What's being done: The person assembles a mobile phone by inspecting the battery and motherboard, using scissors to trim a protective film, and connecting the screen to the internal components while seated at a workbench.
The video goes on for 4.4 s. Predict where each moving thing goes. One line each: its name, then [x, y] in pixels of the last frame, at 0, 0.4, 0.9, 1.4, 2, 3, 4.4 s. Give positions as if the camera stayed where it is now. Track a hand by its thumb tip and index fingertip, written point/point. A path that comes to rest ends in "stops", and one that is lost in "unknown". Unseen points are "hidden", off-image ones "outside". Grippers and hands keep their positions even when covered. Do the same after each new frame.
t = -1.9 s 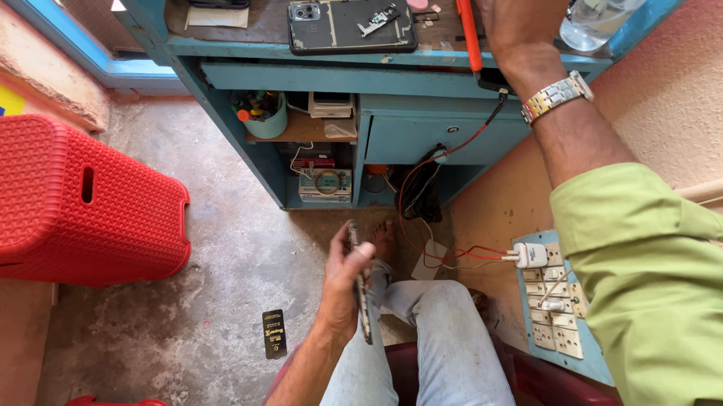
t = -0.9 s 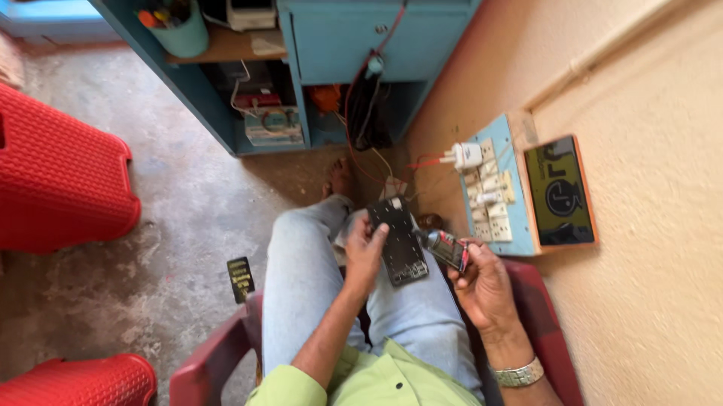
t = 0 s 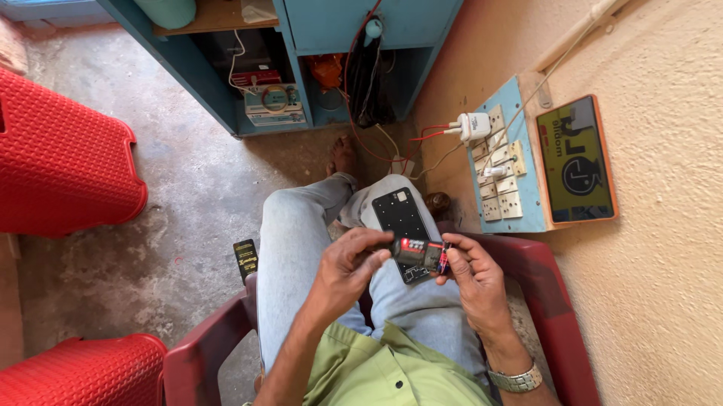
black and red glue tube: [418, 251] [435, 247] [461, 205] [450, 193] [442, 194] [430, 213] [445, 213]
small black glue cap: [382, 244] [394, 236] [155, 79] hidden hidden hidden hidden
left hand: [384, 258]/[386, 241] [400, 242]/[400, 229] [148, 45]/[147, 51] outside [366, 136]/[368, 127] [388, 190]/[385, 179] [389, 212]/[384, 203]
right hand: [453, 252]/[444, 237] [441, 247]/[419, 240] [475, 208]/[458, 199] [471, 192]/[448, 185] [441, 208]/[444, 181] [427, 228]/[431, 198] [442, 218]/[441, 213]

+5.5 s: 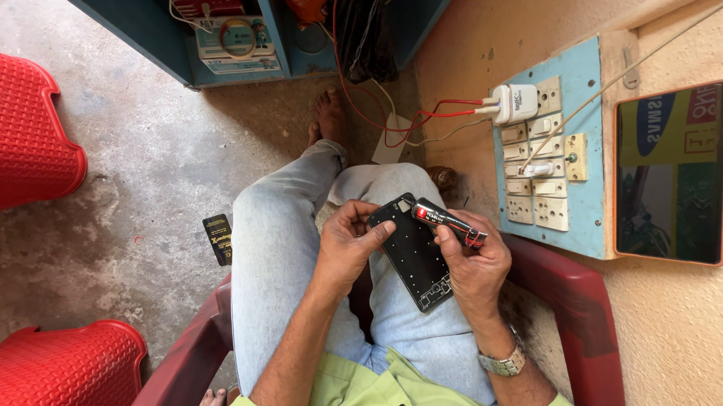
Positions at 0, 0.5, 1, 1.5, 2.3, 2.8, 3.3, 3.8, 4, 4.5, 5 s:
black phone frame with white dots: [413, 251] [413, 252] [413, 252] [412, 252] [411, 251] [409, 254] [413, 258] [417, 265] stops
black and red glue tube: [448, 222] [447, 222] [444, 222] [448, 222] [449, 233] [452, 250] [463, 270] [480, 300] [487, 311] [497, 331] [545, 292]
right hand: [442, 229]/[448, 214] [440, 229]/[448, 212] [438, 229]/[446, 212] [441, 227]/[452, 210] [441, 235]/[454, 220] [446, 253]/[459, 238] [457, 275]/[471, 260] [475, 303]/[488, 290] [480, 312]/[494, 300] [492, 331]/[505, 321] [547, 304]/[547, 294]

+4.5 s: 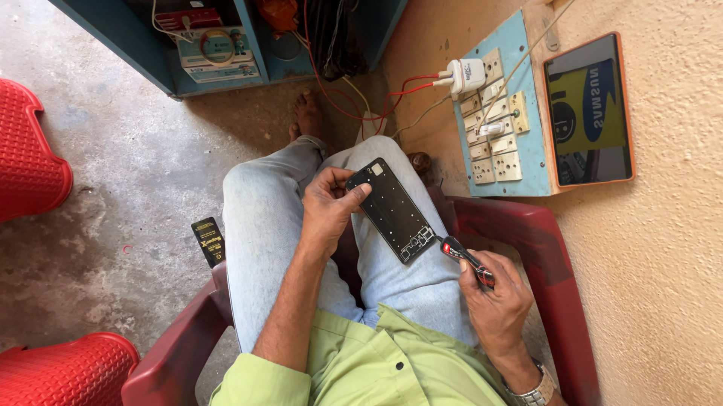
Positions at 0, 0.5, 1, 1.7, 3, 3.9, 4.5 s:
black phone frame with white dots: [391, 211] [389, 209] [375, 199] [372, 199] [371, 200] [371, 203] [371, 194]
black and red glue tube: [467, 261] [504, 223] [453, 193] [383, 183] [377, 185] [378, 193] [389, 210]
left hand: [366, 184]/[358, 178] [366, 188]/[358, 174] [339, 176]/[360, 150] [330, 164]/[367, 142] [328, 164]/[368, 143] [330, 166]/[364, 138] [327, 166]/[359, 137]
right hand: [463, 261]/[472, 250] [506, 232]/[505, 225] [463, 200]/[457, 191] [379, 187]/[383, 169] [372, 189]/[378, 171] [373, 194]/[375, 181] [382, 212]/[386, 201]

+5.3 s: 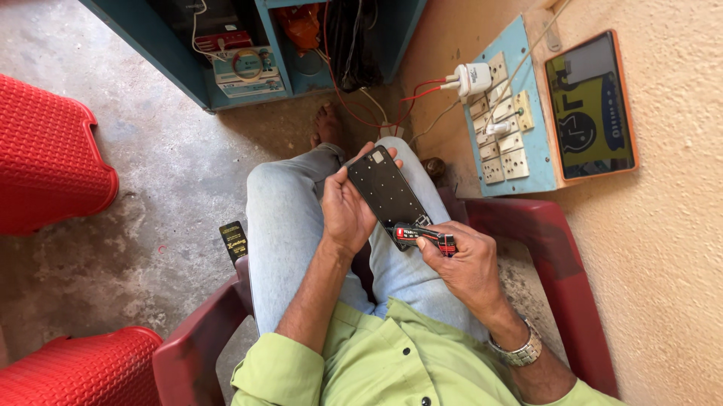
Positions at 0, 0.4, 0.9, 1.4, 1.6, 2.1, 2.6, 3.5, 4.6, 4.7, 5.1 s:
black phone frame with white dots: [389, 196] [387, 199] [392, 198] [392, 192] [404, 190] [407, 240] [408, 235] [395, 226] stops
black and red glue tube: [424, 237] [432, 254] [447, 256] [448, 207] [469, 174] [445, 176] [460, 174] [411, 211] [414, 207] stops
left hand: [344, 168]/[373, 142] [341, 171]/[369, 144] [346, 168]/[373, 141] [330, 184]/[352, 141] [316, 191]/[354, 167] [376, 209]/[411, 212] [357, 202]/[420, 203] [356, 202]/[407, 200] stops
right hand: [421, 242]/[422, 232] [429, 258]/[432, 248] [445, 258]/[449, 249] [466, 207]/[448, 196] [491, 176]/[477, 162] [463, 170]/[442, 162] [471, 174]/[454, 164] [406, 214]/[408, 204] [407, 211]/[410, 199] [408, 211]/[411, 199] [414, 207]/[416, 197]

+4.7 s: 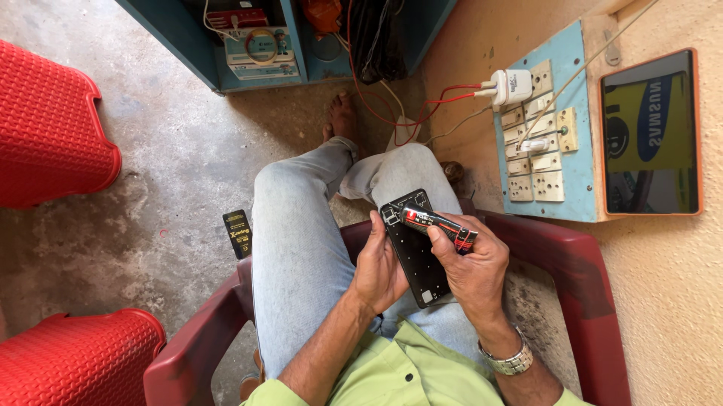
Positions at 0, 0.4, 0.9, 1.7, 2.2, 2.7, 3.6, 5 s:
black phone frame with white dots: [418, 249] [417, 249] [418, 249] [420, 250] [419, 250] [406, 255] [372, 253] [372, 253]
black and red glue tube: [436, 227] [441, 224] [450, 222] [466, 216] [479, 217] [535, 206] [402, 189] [272, 150]
left hand: [371, 212]/[426, 212] [370, 213]/[425, 212] [371, 213]/[427, 213] [370, 212]/[433, 210] [364, 210]/[431, 209] [408, 250]/[419, 226] [411, 214]/[408, 153] [293, 161]/[261, 126]
right hand: [429, 230]/[433, 215] [436, 226]/[439, 213] [443, 223]/[447, 212] [458, 219]/[459, 209] [474, 217]/[473, 213] [554, 218]/[538, 206] [413, 219]/[396, 200] unknown

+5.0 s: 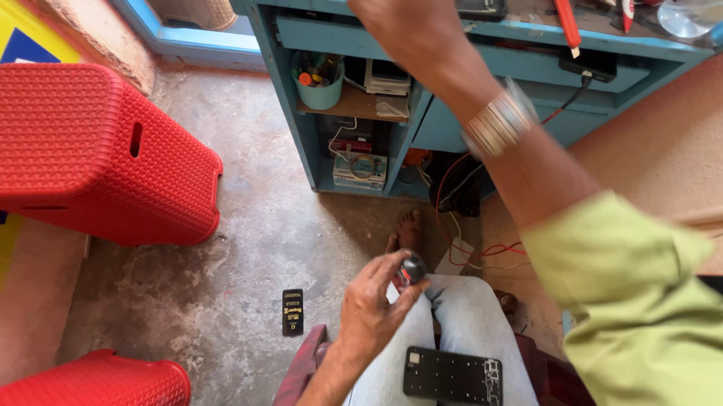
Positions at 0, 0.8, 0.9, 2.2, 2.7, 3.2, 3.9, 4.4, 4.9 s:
black and red glue tube: [409, 272] [420, 278] [420, 279] [414, 281] [416, 278] [430, 241] outside outside outside
small black glue cap: hidden [445, 273] [446, 273] [437, 276] [430, 270] [418, 202] hidden hidden hidden
left hand: [423, 284]/[406, 252] [424, 290]/[414, 254] [425, 290]/[414, 255] [418, 289]/[408, 257] [419, 286]/[413, 252] [434, 234]/[440, 223] outside unknown

